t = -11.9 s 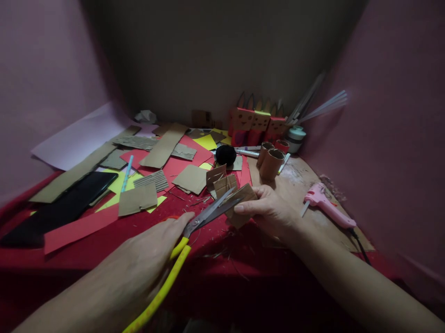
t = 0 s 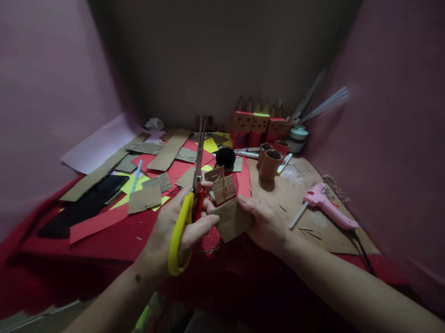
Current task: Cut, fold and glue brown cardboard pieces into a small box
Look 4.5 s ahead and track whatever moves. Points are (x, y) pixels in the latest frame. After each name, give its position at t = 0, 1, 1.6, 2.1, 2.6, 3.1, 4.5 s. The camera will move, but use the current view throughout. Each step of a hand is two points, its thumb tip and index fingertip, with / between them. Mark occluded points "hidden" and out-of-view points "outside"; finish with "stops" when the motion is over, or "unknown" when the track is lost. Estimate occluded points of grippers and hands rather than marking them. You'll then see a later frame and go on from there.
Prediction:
scissors with yellow and red handles: (195, 190) (159, 184) (184, 194) (195, 209) (181, 197) (178, 195) (186, 239)
folded corrugated cardboard strip: (233, 219) (229, 199) (219, 212) (216, 218) (218, 217) (214, 215) (229, 207)
left hand: (218, 212)/(212, 187) (166, 188)/(159, 187) (217, 210)/(206, 200) (215, 224)/(202, 196) (212, 216)/(198, 198) (208, 212)/(194, 213) (175, 251)/(190, 222)
right hand: (237, 197)/(223, 202) (244, 196)/(220, 192) (216, 229)/(215, 191) (216, 215)/(218, 213) (229, 197)/(214, 197) (210, 222)/(210, 195) (234, 193)/(239, 195)

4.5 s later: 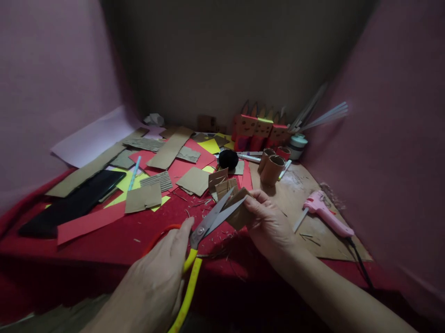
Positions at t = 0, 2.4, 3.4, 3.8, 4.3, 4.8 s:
scissors with yellow and red handles: (194, 242) hidden (158, 180) stops
folded corrugated cardboard strip: (238, 210) (229, 213) (239, 195) (242, 198) (223, 198) (214, 203)
right hand: (244, 196)/(248, 199) (233, 198)/(238, 199) (254, 180)/(239, 175) (245, 186)/(241, 178) (236, 213)/(225, 175) (232, 205)/(224, 175)

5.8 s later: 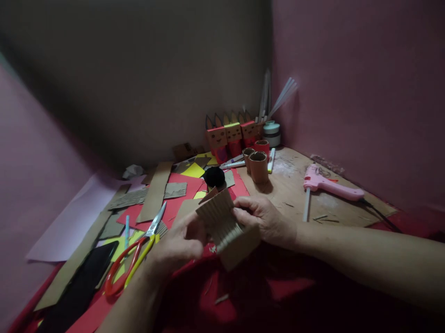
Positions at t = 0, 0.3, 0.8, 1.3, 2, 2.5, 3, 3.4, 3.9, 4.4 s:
folded corrugated cardboard strip: (228, 229) (222, 238) (214, 225) (217, 228) (199, 250) (137, 232) (157, 256) (172, 273) (235, 244) (241, 236)
folded brown cardboard piece: (211, 193) (211, 193) (211, 193) (211, 193) (211, 193) (219, 209) (202, 201) (202, 219) (213, 212) (226, 205)
left hand: (218, 240)/(230, 209) (219, 218)/(220, 213) (203, 206)/(205, 212) (204, 208)/(210, 211) (159, 236)/(196, 198) (84, 199)/(148, 186) unknown
right hand: (231, 213)/(237, 224) (224, 246)/(224, 225) (231, 252)/(219, 226) (229, 248)/(220, 231) (224, 224)/(228, 235) (230, 215)/(224, 205) (223, 209)/(215, 214) (224, 210)/(224, 228) (240, 229)/(233, 205) (233, 198)/(217, 208)

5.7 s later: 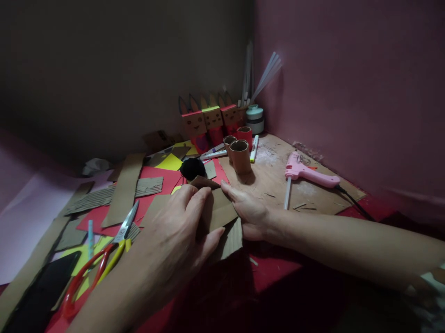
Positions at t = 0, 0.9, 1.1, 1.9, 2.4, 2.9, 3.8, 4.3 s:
folded corrugated cardboard strip: (232, 238) (235, 232) (237, 232) (238, 233) (242, 235) (240, 230) (236, 237) (231, 225)
folded brown cardboard piece: (217, 205) (221, 206) (223, 206) (231, 209) (235, 210) (233, 208) (234, 215) (232, 212)
left hand: (222, 225)/(215, 199) (221, 221)/(221, 181) (224, 218)/(222, 179) (235, 217)/(229, 189) (241, 218)/(237, 188) (239, 221)/(240, 181) (260, 260)/(242, 191) (234, 225)/(237, 190)
right hand: (216, 183)/(200, 198) (220, 182)/(201, 189) (219, 181)/(202, 190) (218, 183)/(210, 193) (217, 182)/(214, 191) (219, 184)/(215, 194) (214, 185)/(213, 197) (221, 181)/(218, 195)

